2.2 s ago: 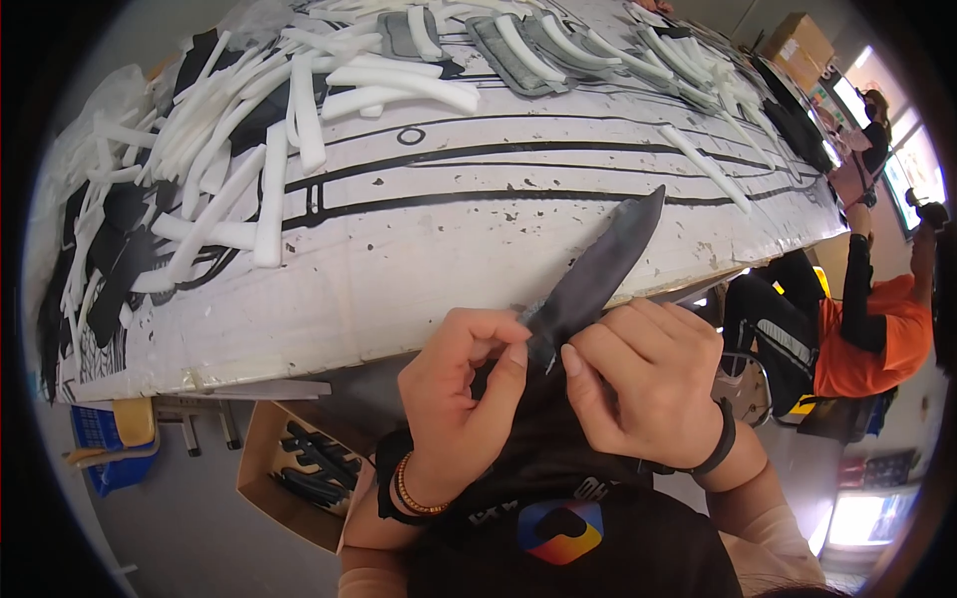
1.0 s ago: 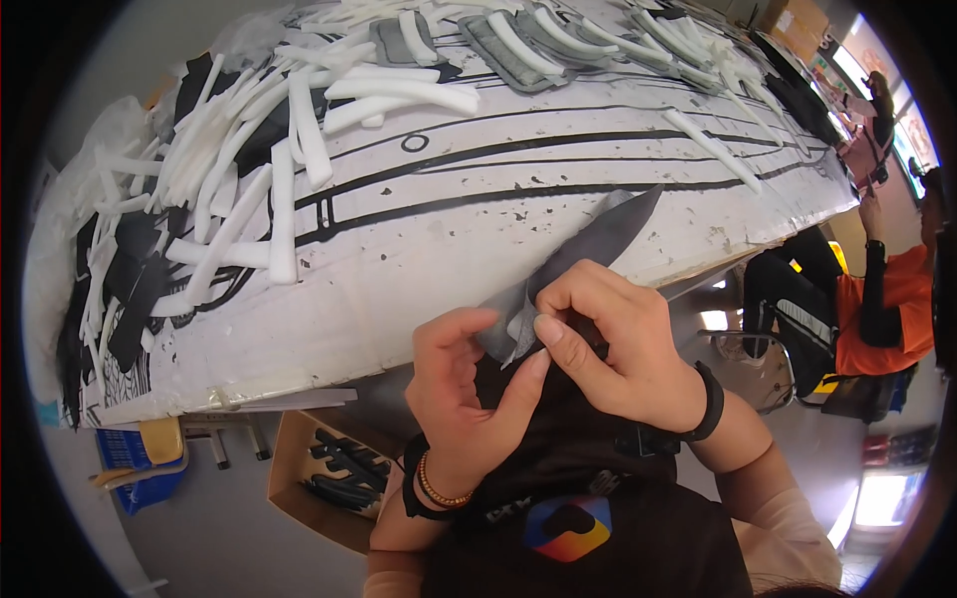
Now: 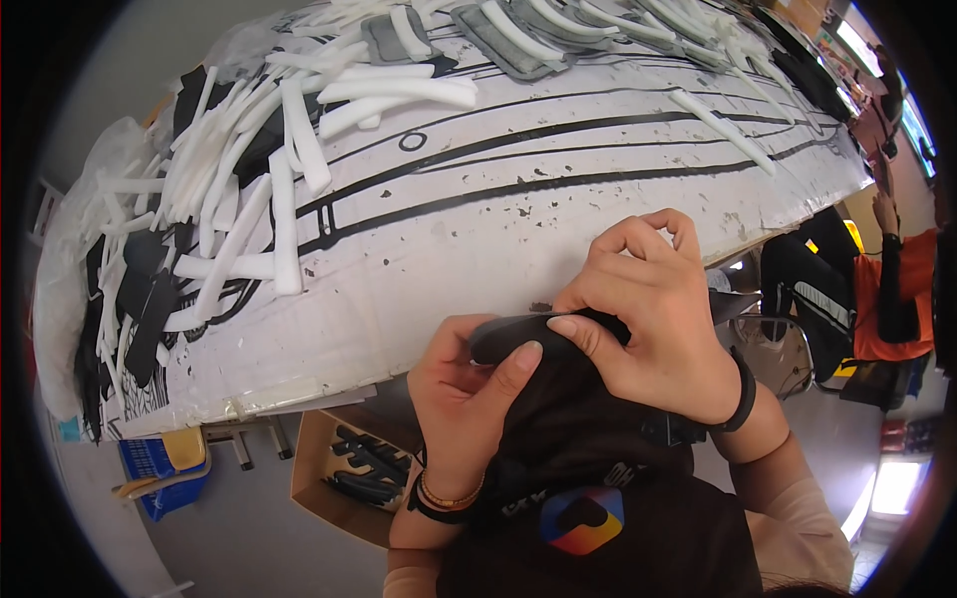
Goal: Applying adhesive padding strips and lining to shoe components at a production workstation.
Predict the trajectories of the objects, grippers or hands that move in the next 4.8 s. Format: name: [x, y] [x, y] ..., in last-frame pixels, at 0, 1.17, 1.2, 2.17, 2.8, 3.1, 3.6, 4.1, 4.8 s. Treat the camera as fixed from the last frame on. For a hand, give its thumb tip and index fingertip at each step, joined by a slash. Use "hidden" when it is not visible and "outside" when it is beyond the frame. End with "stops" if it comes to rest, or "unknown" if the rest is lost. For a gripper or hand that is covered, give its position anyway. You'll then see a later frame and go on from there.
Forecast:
black padded fabric shoe piece: [586, 326] [562, 342] [561, 343] [497, 330] [456, 280] [457, 284] [462, 281] [468, 275] [473, 268]
left hand: [531, 351]/[508, 322] [479, 344]/[492, 337] [477, 343]/[492, 336] [299, 405]/[303, 370] [323, 327]/[320, 324] [324, 315]/[299, 296] [517, 322]/[518, 282] [518, 337]/[510, 303] [520, 321]/[517, 289]
right hand: [561, 331]/[574, 313] [556, 321]/[555, 304] [556, 317]/[554, 301] [650, 324]/[573, 243] [571, 255]/[581, 183] [562, 263]/[561, 205] [567, 294]/[565, 234] [571, 285]/[559, 229] [577, 287]/[559, 224]

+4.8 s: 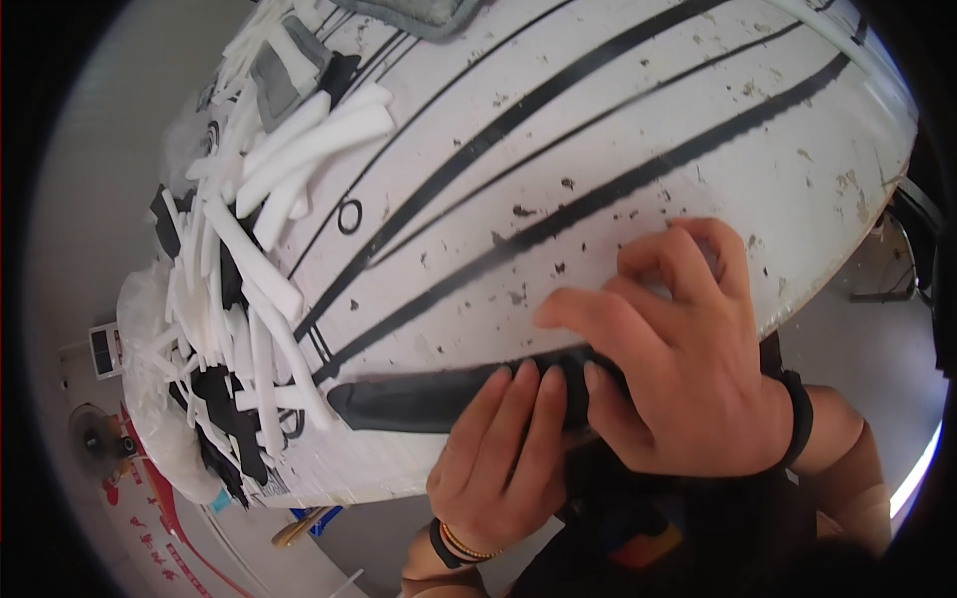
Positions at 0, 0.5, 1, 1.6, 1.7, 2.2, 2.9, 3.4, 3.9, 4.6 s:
black padded fabric shoe piece: [471, 398] [480, 399] [484, 408] [464, 424] [462, 419] [469, 441] [447, 443] [444, 433] [454, 428] [461, 423]
left hand: [554, 421]/[543, 378] [585, 415]/[576, 363] [598, 424]/[575, 395] [588, 441]/[556, 419] [590, 430]/[561, 414] [611, 457]/[579, 455] [590, 499]/[568, 498] [558, 480]/[552, 475] [584, 483]/[574, 476] [561, 484]/[560, 475]
right hand: [620, 373]/[568, 309] [671, 350]/[628, 276] [681, 339]/[638, 309] [655, 373]/[637, 367] [636, 386]/[636, 372] [629, 450]/[637, 427] [599, 506]/[604, 488] [588, 492]/[591, 470] [605, 495]/[654, 465] [598, 494]/[637, 474]

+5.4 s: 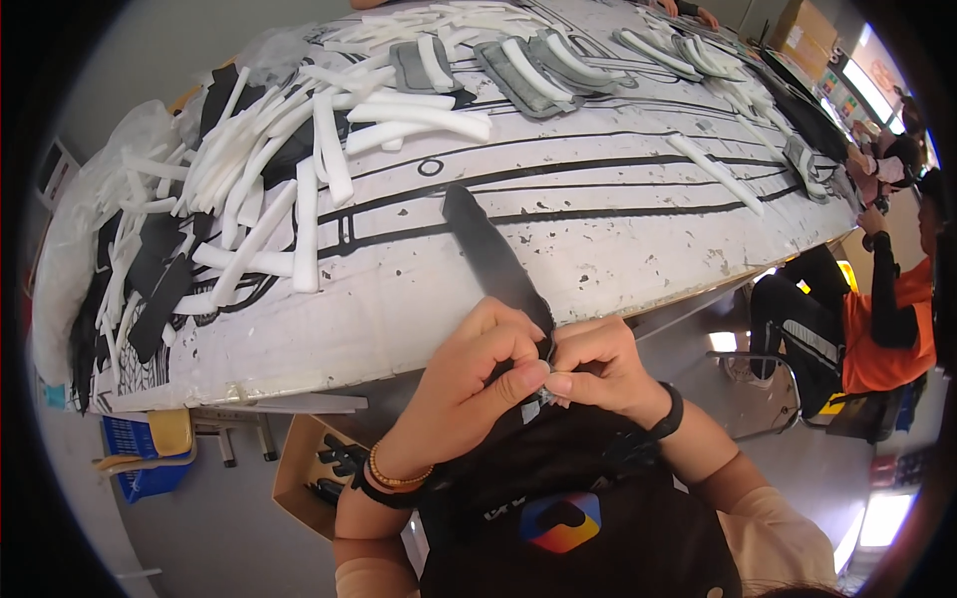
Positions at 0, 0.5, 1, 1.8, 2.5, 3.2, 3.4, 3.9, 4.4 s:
black padded fabric shoe piece: [502, 278] [503, 283] [482, 282] [497, 302] [488, 309] [487, 310] [490, 310] [543, 303] [654, 335]
left hand: [549, 378]/[522, 384] [529, 376]/[513, 386] [464, 366]/[470, 366] [538, 359]/[565, 353] [539, 364]/[554, 355] [535, 365]/[554, 355] [540, 362]/[558, 348] [576, 327]/[532, 263] [588, 333]/[533, 276]
right hand: [539, 394]/[551, 398] [539, 394]/[565, 392] [532, 375]/[521, 354] [595, 353]/[592, 373] [611, 346]/[580, 386] [573, 354]/[562, 397] [580, 359]/[575, 403] [636, 353]/[657, 236] [635, 374]/[591, 350]

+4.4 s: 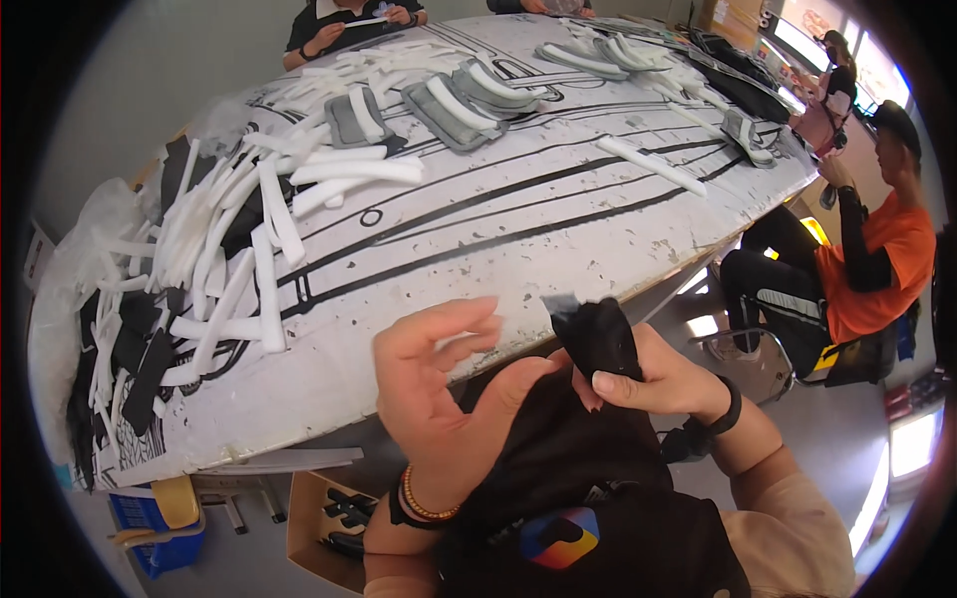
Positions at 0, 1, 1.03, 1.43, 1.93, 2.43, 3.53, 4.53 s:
black padded fabric shoe piece: [601, 341] [571, 396] [572, 395] [572, 407] [553, 399] [536, 412] [538, 418] [565, 424]
left hand: [526, 352]/[459, 310] [535, 402]/[536, 410] [538, 405]/[538, 411] [548, 419]/[540, 421] [513, 424]/[512, 428] [515, 409]/[504, 401] [504, 421]/[501, 408] [515, 418]/[526, 418]
right hand: [586, 381]/[545, 367] [560, 431]/[560, 372] [560, 430]/[562, 370] [564, 406]/[579, 392] [572, 377]/[576, 377] [553, 400]/[558, 395] [531, 388]/[535, 402] [548, 394]/[560, 445]

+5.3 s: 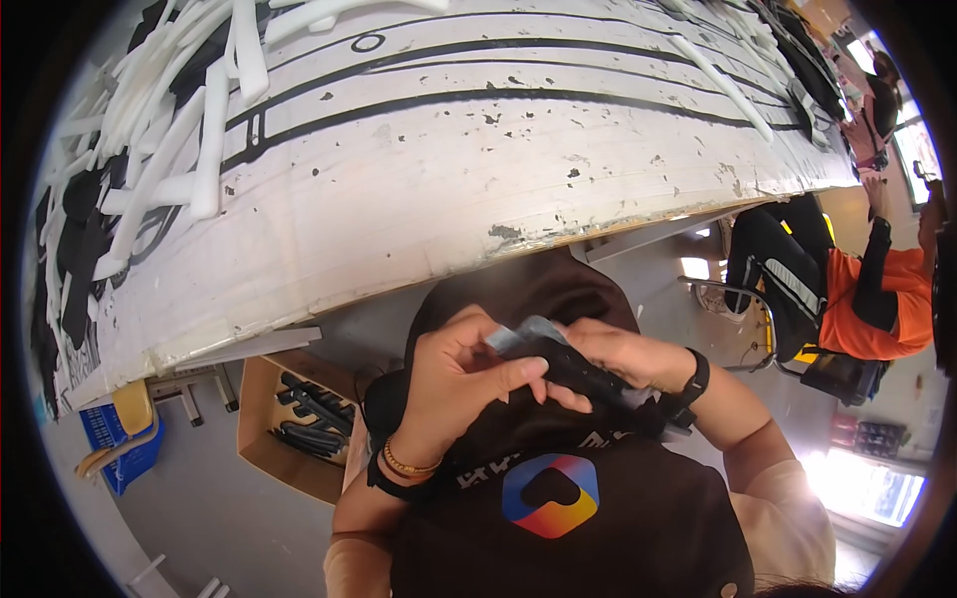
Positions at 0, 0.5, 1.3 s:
left hand: [543, 367]/[525, 357] [541, 365]/[535, 365] [520, 351]/[524, 361]
right hand: [556, 329]/[548, 400] [553, 371]/[562, 406] [553, 365]/[569, 400]

